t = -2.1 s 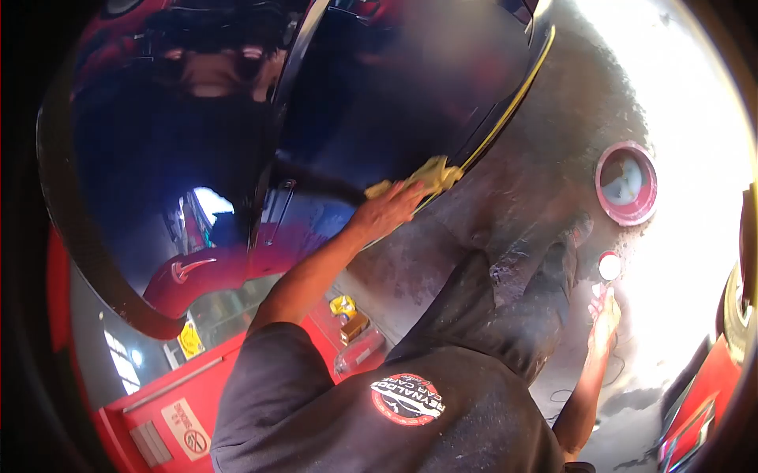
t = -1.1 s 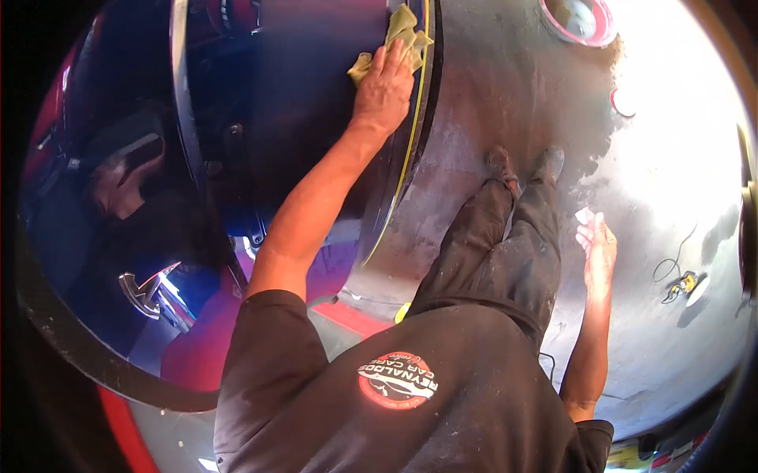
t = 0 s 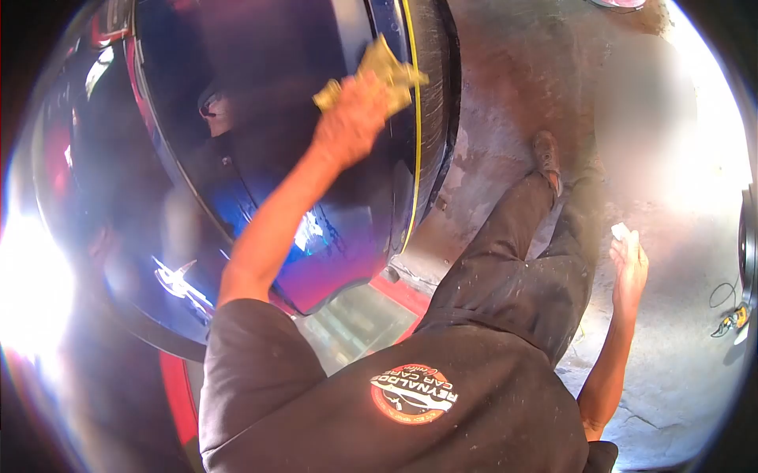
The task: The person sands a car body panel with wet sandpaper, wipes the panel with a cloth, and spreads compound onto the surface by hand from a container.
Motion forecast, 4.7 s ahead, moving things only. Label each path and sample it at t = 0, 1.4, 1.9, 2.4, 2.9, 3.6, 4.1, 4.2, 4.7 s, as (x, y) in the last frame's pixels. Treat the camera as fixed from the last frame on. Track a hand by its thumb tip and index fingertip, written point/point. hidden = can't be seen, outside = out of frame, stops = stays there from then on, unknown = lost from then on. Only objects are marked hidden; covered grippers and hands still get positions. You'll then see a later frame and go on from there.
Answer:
yellow cloth: (381, 78) (329, 207) (272, 176) (263, 128) (331, 212) (282, 160) (349, 215) (354, 178) (380, 271)
left hand: (377, 119)/(388, 98) (350, 242)/(340, 223) (320, 207)/(287, 185) (309, 141)/(270, 117) (346, 244)/(338, 227) (307, 192)/(298, 171) (347, 251)/(352, 229) (353, 215)/(363, 194) (367, 294)/(376, 280)
right hand: (635, 236)/(622, 229) (578, 292)/(569, 274) (600, 286)/(591, 272) (583, 274)/(575, 263) (572, 267)/(564, 258) unknown

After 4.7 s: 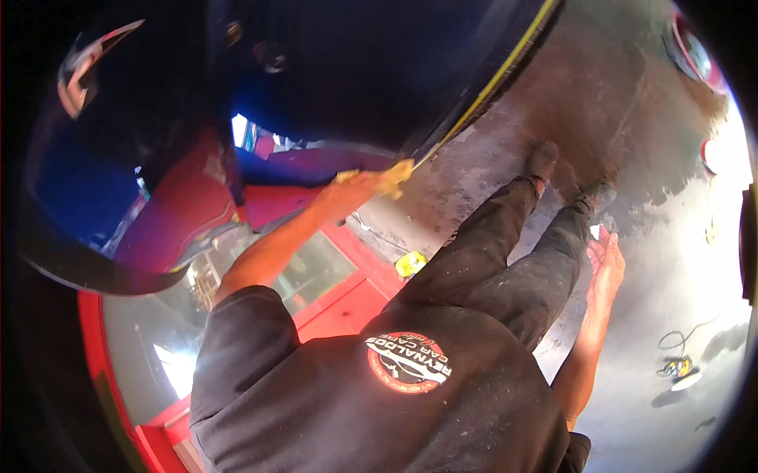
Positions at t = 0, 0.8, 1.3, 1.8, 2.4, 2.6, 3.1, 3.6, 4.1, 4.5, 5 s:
yellow cloth: (391, 177) (396, 342) (408, 319) (399, 296) (404, 287) (392, 284) (391, 272) (408, 270) (425, 262) (461, 259) (521, 254)
left hand: (363, 200)/(380, 187) (391, 310)/(390, 309) (395, 322)/(396, 320) (384, 297)/(387, 293) (390, 287)/(395, 282) (379, 284)/(386, 280) (380, 275)/(385, 269) (391, 273)/(402, 268) (415, 272)/(420, 271) (427, 264)/(427, 267) (420, 235)/(417, 240)
right hand: (614, 236)/(601, 230) (489, 142)/(482, 120) (380, 135)/(353, 103) (372, 168)/(346, 138) (375, 174)/(355, 149) (428, 135)/(423, 106) (391, 40)/outside (379, 73)/(343, 21) outside unknown

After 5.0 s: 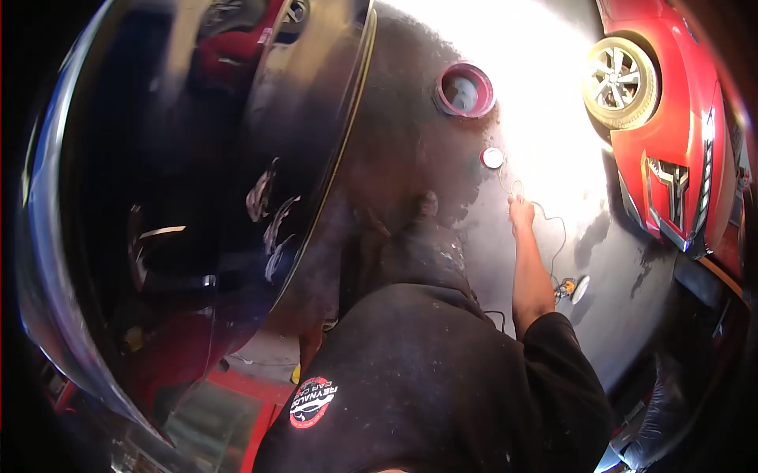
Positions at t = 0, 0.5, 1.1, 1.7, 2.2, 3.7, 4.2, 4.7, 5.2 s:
yellow cloth: (385, 296) (420, 267) (466, 234) (468, 202) (457, 213) (427, 178) (432, 175) (433, 169) (430, 178)
red and white compound tub: (493, 157) (493, 157) (492, 159) (470, 173) (455, 178) (418, 141) (421, 139) (422, 133) (421, 142)
left hand: (320, 324)/(319, 330) (419, 258)/(408, 261) (460, 228)/(455, 225) (466, 187)/(445, 186) (456, 192)/(437, 197) (414, 153)/(402, 158) (417, 151)/(405, 156) (418, 147)/(408, 150) (416, 156)/(406, 159)
right hand: (508, 199)/(514, 199) (497, 184)/(505, 175) (486, 169)/(489, 166) (478, 187)/(477, 186) (471, 197)/(463, 192) outside outside outside (351, 68)/(339, 43)

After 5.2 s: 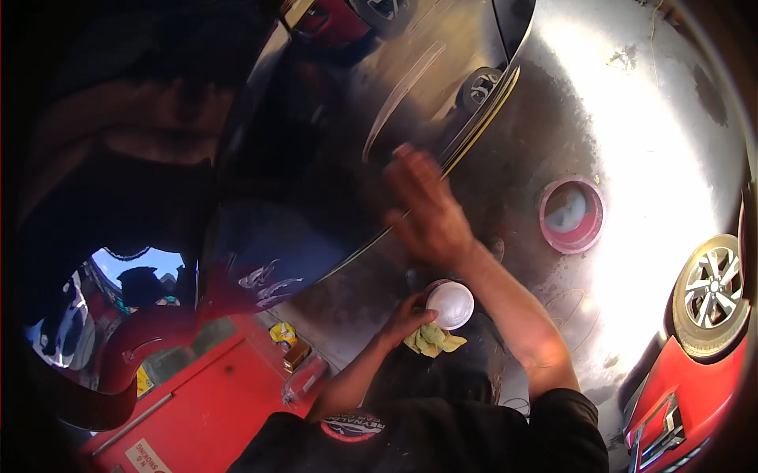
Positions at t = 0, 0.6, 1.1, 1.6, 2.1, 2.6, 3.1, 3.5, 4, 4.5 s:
yellow cloth: (432, 341) (418, 320) (418, 327) (421, 332) (421, 334) (422, 328) (414, 322) (414, 320) (407, 331) (372, 345)
red and white compound tub: (449, 304) (429, 281) (426, 290) (432, 296) (433, 298) (430, 293) (425, 287) (421, 284) (417, 297) (377, 319)
left hand: (435, 314)/(433, 297) (422, 296)/(411, 274) (415, 300)/(409, 284) (421, 306)/(416, 289) (424, 306)/(418, 289) (421, 302)/(416, 286) (413, 295)/(408, 281) (407, 294)/(405, 282) (405, 306)/(404, 292) (369, 323)/(370, 308)
right hand: (392, 217)/(393, 170) (450, 310)/(439, 279) (453, 288)/(447, 260) (409, 176)/(438, 137) (391, 176)/(409, 130) (421, 270)/(420, 251) (445, 313)/(437, 301) (458, 170)/(465, 150) (434, 201)/(437, 176) (328, 260)/(315, 239)

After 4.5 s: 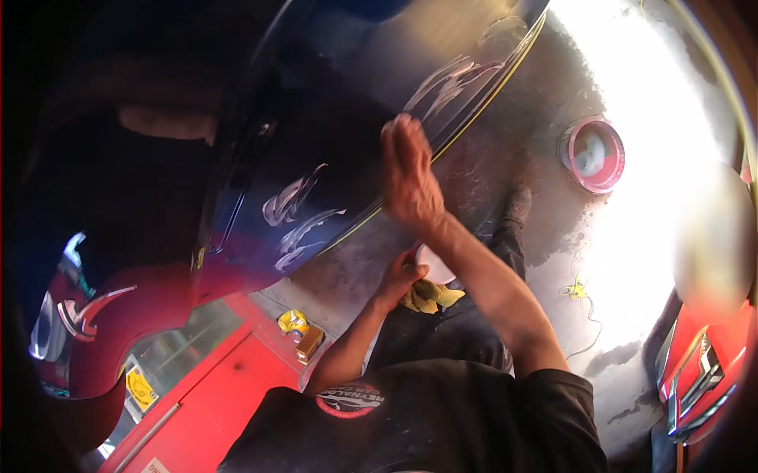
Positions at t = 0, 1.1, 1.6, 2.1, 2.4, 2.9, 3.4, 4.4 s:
yellow cloth: (430, 297) (431, 312) (438, 321) (421, 329) (403, 330) (410, 313) (442, 303) (435, 318)
red and white compound tub: (434, 263) (429, 274) (432, 282) (416, 293) (401, 297) (415, 274) (441, 262) (430, 282)
left hand: (426, 267)/(421, 252) (416, 286)/(416, 274) (421, 298)/(415, 287) (404, 307)/(402, 296) (388, 309)/(389, 300) (403, 287)/(397, 269) (428, 275)/(425, 264) (419, 296)/(415, 286)
right hand: (393, 166)/(386, 125) (400, 158)/(414, 111) (332, 222)/(331, 167) (393, 211)/(400, 170) (395, 202)/(411, 169) (436, 300)/(421, 279) (511, 160)/(508, 137) outside

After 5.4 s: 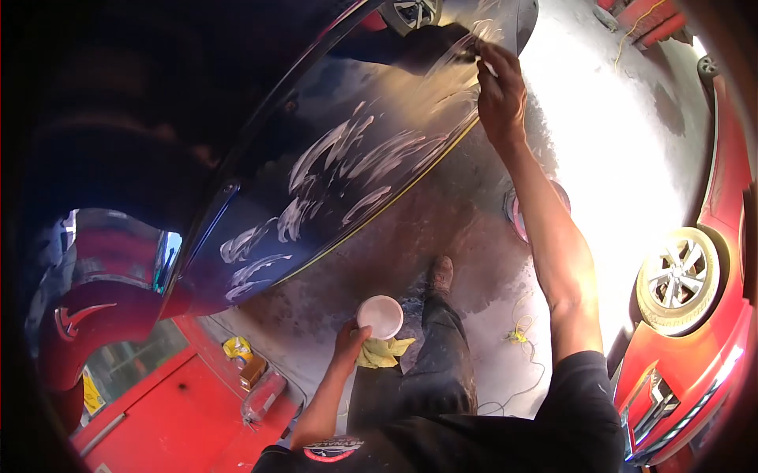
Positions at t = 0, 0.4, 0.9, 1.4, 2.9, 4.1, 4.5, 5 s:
yellow cloth: (384, 351) (365, 363) (327, 371) (312, 381) (311, 386) (307, 389) (311, 386) (311, 383)
red and white compound tub: (380, 317) (364, 330) (326, 337) (304, 355) (300, 364) (296, 369) (300, 365) (301, 361)
left hand: (369, 329)/(366, 320) (352, 342)/(350, 330) (316, 352)/(315, 336) (299, 365)/(300, 355) (294, 375)/(295, 367) (292, 378)/(295, 371) (295, 375)/(298, 369) (295, 371)/(298, 365)
right hand: (485, 72)/(479, 48) (391, 147)/(393, 102) (339, 372)/(331, 353) (312, 370)/(310, 358) (227, 318)/(209, 295) (239, 325)/(218, 306) (261, 291)/(263, 269) (267, 312)/(268, 294)

